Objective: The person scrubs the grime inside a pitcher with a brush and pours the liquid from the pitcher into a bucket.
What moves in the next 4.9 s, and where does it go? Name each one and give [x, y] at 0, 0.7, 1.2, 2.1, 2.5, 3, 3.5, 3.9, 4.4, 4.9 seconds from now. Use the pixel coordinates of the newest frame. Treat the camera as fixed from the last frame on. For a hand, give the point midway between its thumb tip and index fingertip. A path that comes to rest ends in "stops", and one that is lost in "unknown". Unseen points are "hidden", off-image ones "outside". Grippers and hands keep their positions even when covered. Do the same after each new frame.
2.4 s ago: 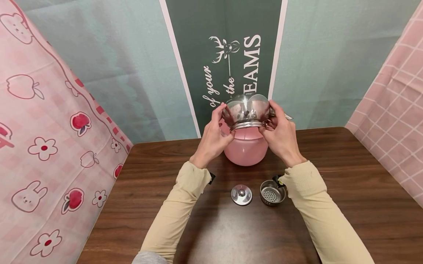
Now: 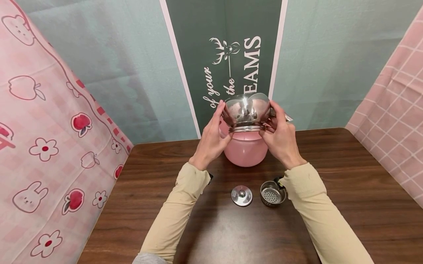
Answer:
right hand: [272, 116] [274, 115] [272, 115] [279, 115] [279, 115] [278, 114] [278, 114] [272, 116] [268, 113] [264, 111]

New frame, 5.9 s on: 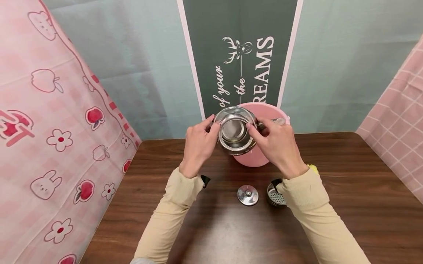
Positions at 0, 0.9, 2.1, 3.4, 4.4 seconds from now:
stainless steel pitcher: [236, 131] [222, 156] [212, 172] [212, 185] [212, 184]
left hand: [220, 118] [203, 148] [197, 164] [200, 179] [201, 178]
right hand: [258, 125] [239, 146] [229, 165] [226, 179] [225, 175]

